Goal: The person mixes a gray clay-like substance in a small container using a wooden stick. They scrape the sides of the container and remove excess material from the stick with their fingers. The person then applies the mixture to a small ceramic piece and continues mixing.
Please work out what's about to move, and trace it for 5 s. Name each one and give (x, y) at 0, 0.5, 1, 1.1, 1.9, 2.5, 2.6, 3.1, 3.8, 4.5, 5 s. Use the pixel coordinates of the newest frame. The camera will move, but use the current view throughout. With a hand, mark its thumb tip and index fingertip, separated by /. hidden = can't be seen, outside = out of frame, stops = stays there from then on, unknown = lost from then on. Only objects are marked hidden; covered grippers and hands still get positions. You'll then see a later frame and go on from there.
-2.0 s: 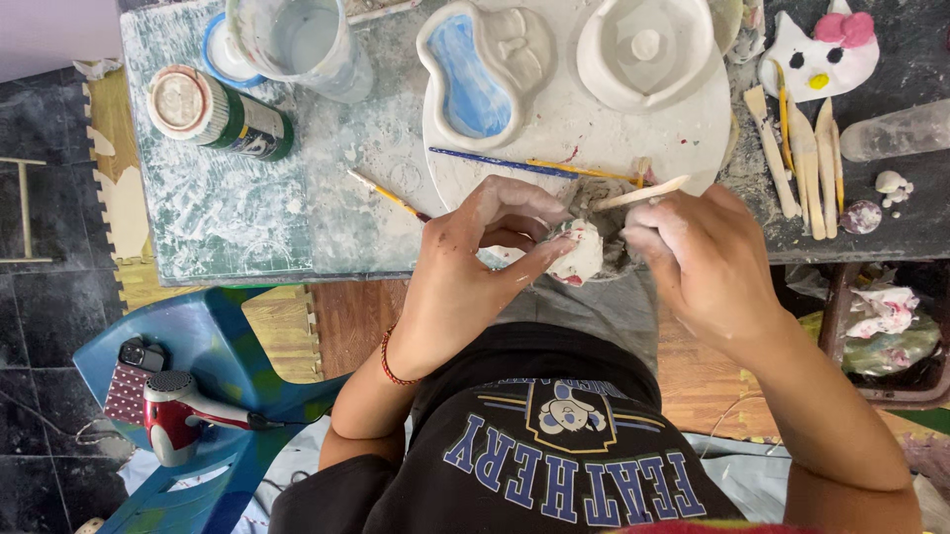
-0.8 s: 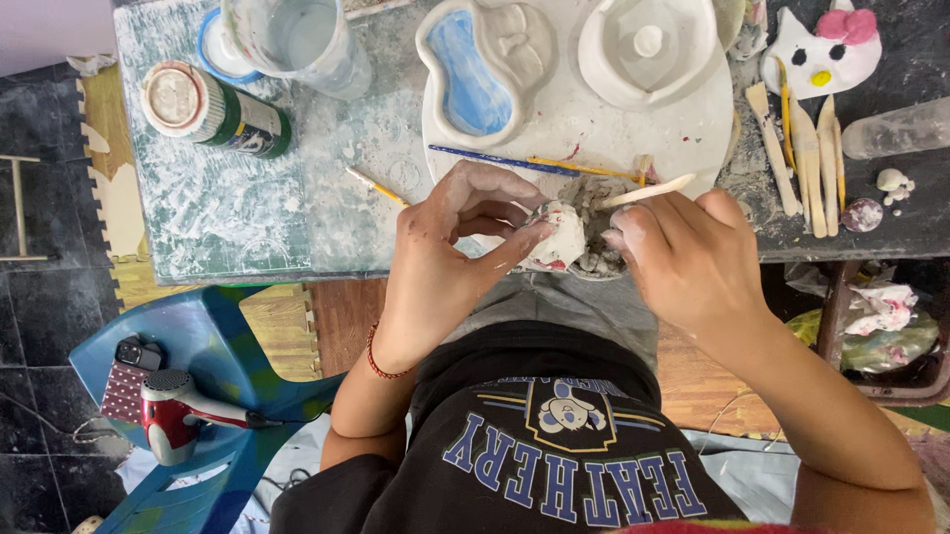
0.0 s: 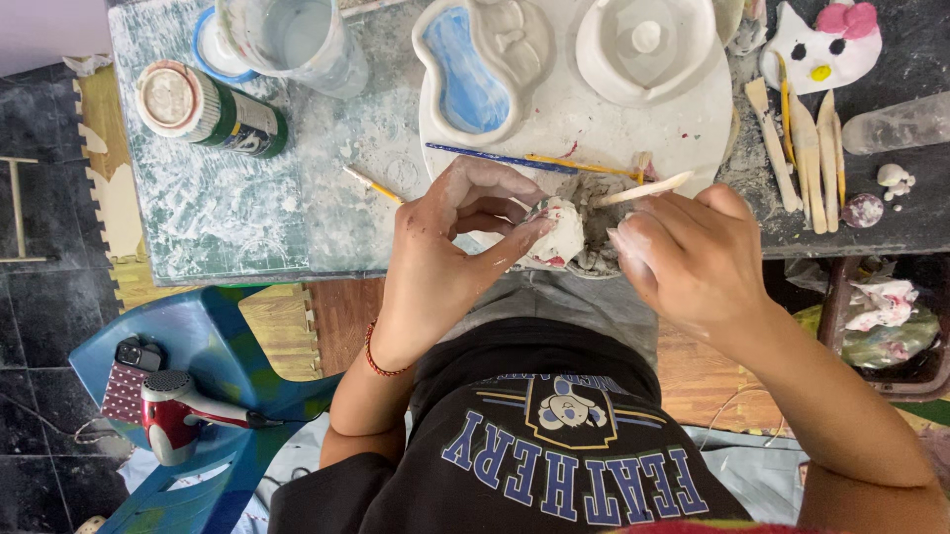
small white piece with red stains: (554, 234) (552, 235) (553, 235) (553, 235) (554, 235) (560, 240) (562, 240) (571, 243) (587, 250) (598, 248) (603, 236)
left hand: (545, 225)/(524, 186) (544, 225)/(525, 186) (545, 225)/(523, 186) (544, 225)/(522, 187) (546, 226)/(525, 188) (552, 233)/(530, 196) (553, 233)/(532, 197) (562, 237)/(541, 201) (585, 250)/(569, 209) (589, 245)/(556, 201) (586, 235)/(563, 172)
right hand: (624, 237)/(634, 236) (604, 235)/(649, 244) (615, 240)/(631, 236) (616, 239)/(629, 234) (638, 234)/(622, 222) (621, 236)/(652, 237) (619, 236)/(647, 235) (614, 241)/(640, 244) (605, 248)/(623, 226) (604, 241)/(633, 226) (623, 249)/(647, 235)

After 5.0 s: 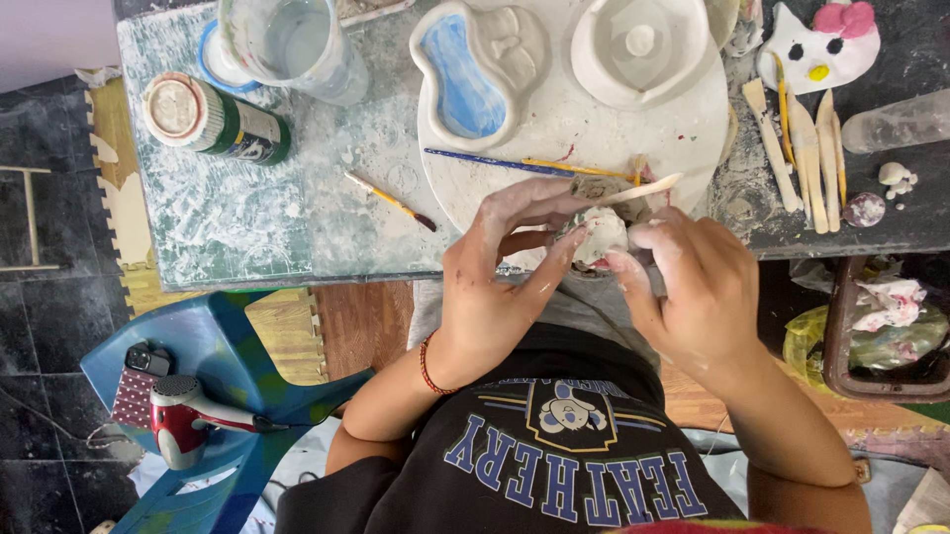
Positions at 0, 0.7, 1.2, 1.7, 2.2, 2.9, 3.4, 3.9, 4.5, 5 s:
small white piece with red stains: (597, 239) (596, 246) (592, 244) (566, 231) (538, 215) (533, 204) (526, 201) (525, 198) (518, 189) (516, 187)
left hand: (579, 238)/(555, 176) (589, 253)/(597, 207) (588, 248)/(596, 205) (561, 234)/(564, 192) (534, 220)/(533, 181) (526, 211)/(520, 172) (523, 211)/(519, 171) (524, 207)/(518, 167) (515, 198)/(510, 159) (515, 194)/(510, 156)
right hand: (618, 252)/(641, 238) (611, 247)/(631, 237) (625, 250)/(633, 238) (638, 234)/(648, 227) (610, 244)/(633, 231) (607, 240)/(631, 233) (615, 244)/(628, 235) (614, 244)/(636, 243) (623, 249)/(625, 233) (612, 244)/(622, 238)

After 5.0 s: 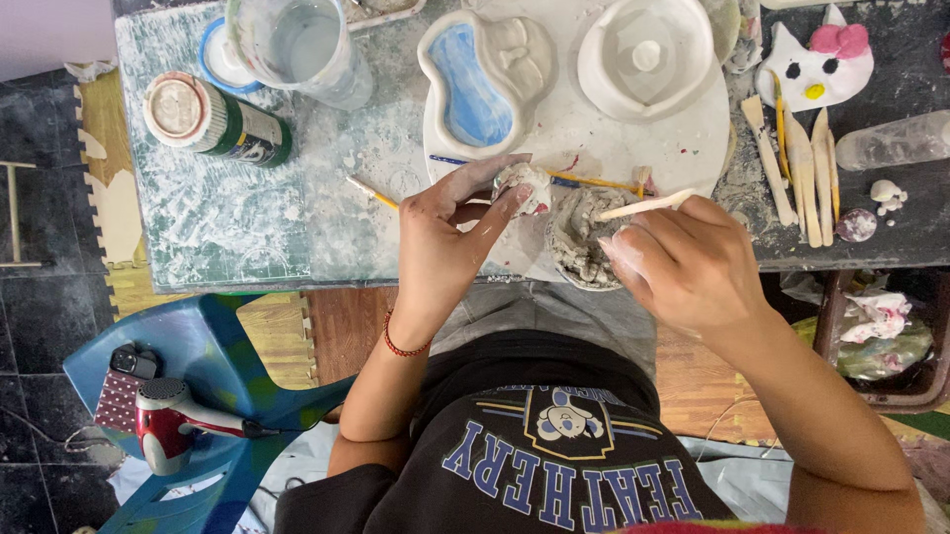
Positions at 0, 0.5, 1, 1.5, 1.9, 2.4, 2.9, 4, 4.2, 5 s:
small white piece with red stains: (522, 190) (520, 187) (521, 185) (526, 180) (546, 117) (579, 125) stops
wooden mixing stick: (646, 205) (646, 205) (646, 205) (646, 205) (646, 205) (646, 205) (668, 279) (691, 310) (691, 317) (764, 343)
small round container of gray clay: (594, 237) (594, 237) (594, 237) (594, 237) (594, 237) (594, 237) (621, 245) (633, 238) stops
left hand: (520, 197)/(516, 159) (517, 196)/(510, 158) (518, 195)/(511, 155) (526, 186)/(521, 147) (564, 128)/(558, 85) (592, 272)/(551, 160) (641, 301)/(580, 166) (653, 296)/(573, 156) (649, 297)/(580, 158) (647, 298)/(585, 162)
right hand: (615, 248)/(626, 242) (596, 249)/(625, 242) (622, 258)/(614, 239) (606, 254)/(637, 259) (601, 265)/(638, 251) (649, 231)/(687, 184) (656, 293)/(682, 275) (709, 356)/(689, 320) (735, 382)/(705, 342) (822, 369)/(814, 349)

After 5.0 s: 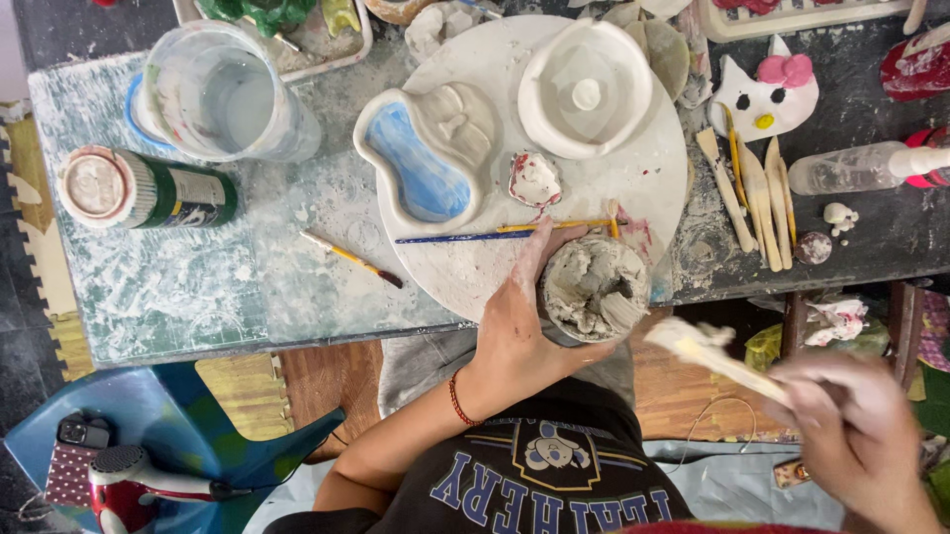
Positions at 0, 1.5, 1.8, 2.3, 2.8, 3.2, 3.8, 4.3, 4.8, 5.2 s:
wooden mixing stick: (730, 368) (656, 267) (661, 286) (662, 283) (650, 286) (648, 299) (664, 332) (667, 342) (666, 330) (673, 324)
left hand: (617, 336)/(544, 216) (603, 346)/(561, 231) (597, 347)/(532, 206) (602, 347)/(542, 213) (600, 348)/(567, 239) (597, 349)/(566, 237) (589, 354)/(560, 237) (598, 347)/(562, 233) (601, 346)/(547, 214) (604, 347)/(553, 218)
right hand: (785, 385)/(777, 367) (738, 290)/(694, 271) (737, 317)/(686, 295) (731, 309)/(685, 282) (761, 339)/(687, 278) (690, 319)/(703, 307) (667, 328)/(648, 332) (689, 347)/(679, 356) (673, 341)/(674, 313) (675, 335)/(688, 312)

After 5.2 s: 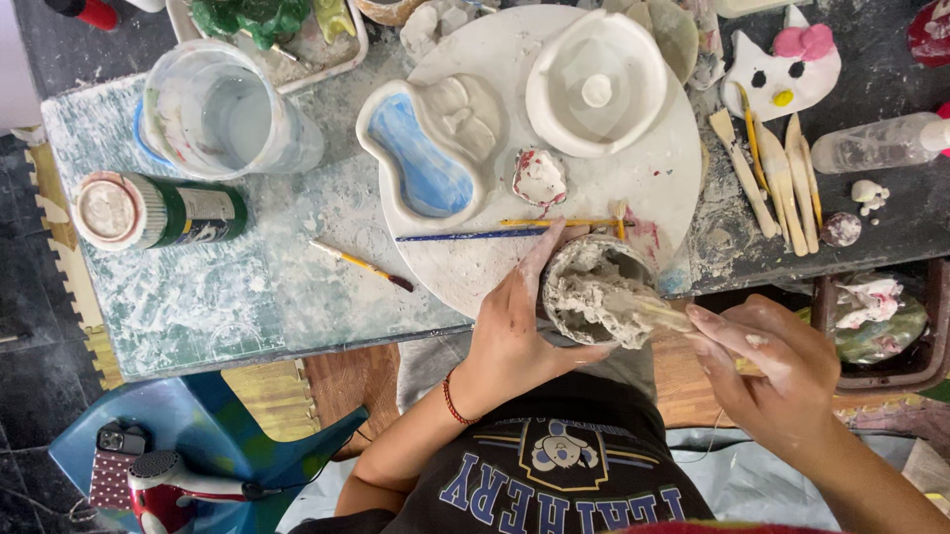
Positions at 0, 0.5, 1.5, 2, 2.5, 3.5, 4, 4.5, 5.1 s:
wooden mixing stick: (686, 322) (644, 317) (654, 334) (658, 312) (714, 353) (630, 304) (718, 348) (621, 295) (724, 335)
left hand: (614, 347)/(556, 218) (606, 344)/(559, 225) (611, 348)/(567, 232) (622, 335)/(576, 223) (616, 334)/(576, 225) (618, 329)/(572, 222) (616, 333)/(568, 224) (611, 333)/(569, 220) (620, 327)/(568, 219)
right hand: (689, 333)/(701, 310) (645, 347)/(645, 330) (652, 362)/(663, 358) (822, 358)/(751, 370) outside/(867, 447) (746, 360)/(710, 359) outside/(908, 450) (676, 334)/(684, 322) outside/(856, 461)

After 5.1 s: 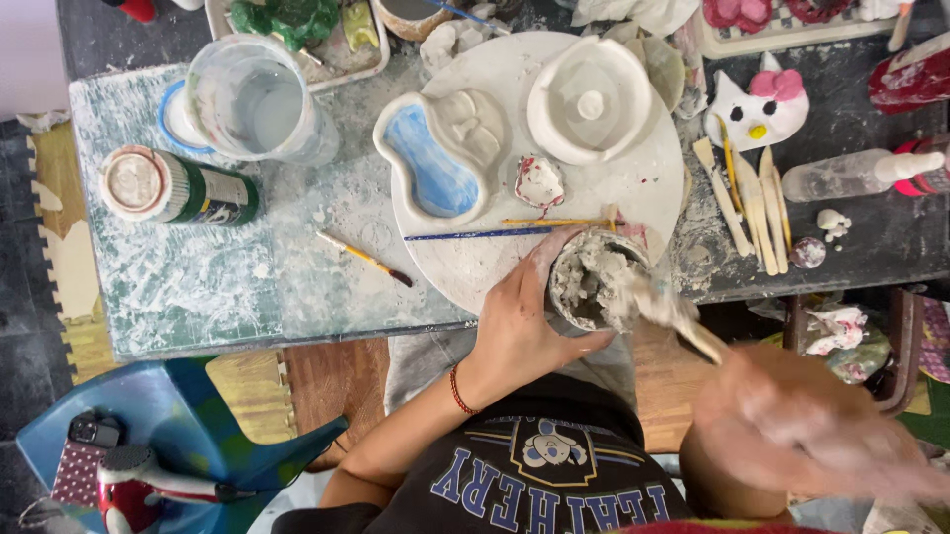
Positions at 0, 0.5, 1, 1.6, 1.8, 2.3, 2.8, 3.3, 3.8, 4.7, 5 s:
wooden mixing stick: (704, 340) (637, 247) (638, 279) (640, 317) (661, 313) (636, 295) (720, 343) (662, 320) (630, 296) (646, 333) (661, 352)
small round container of gray clay: (597, 280) (598, 282) (587, 293) (610, 286) (608, 282) (607, 284) (611, 284) (615, 288) (611, 282) (615, 289) (615, 290)
left hand: (610, 331)/(566, 227) (610, 339)/(554, 212) (605, 346)/(530, 204) (614, 347)/(560, 215) (620, 338)/(570, 226) (619, 338)/(574, 231) (621, 339)/(575, 228) (624, 339)/(579, 230) (618, 338)/(578, 229) (616, 336)/(590, 231) (612, 340)/(588, 232)
right hand: (912, 461)/(821, 454) (813, 206)/(749, 259) (609, 182)/(628, 252) (720, 370)/(747, 382) (768, 361)/(777, 373) (737, 301)/(715, 343) (934, 438)/(825, 440) (868, 344)/(782, 368) (700, 319)/(697, 336) (757, 413)/(722, 406) (767, 454)/(739, 457)

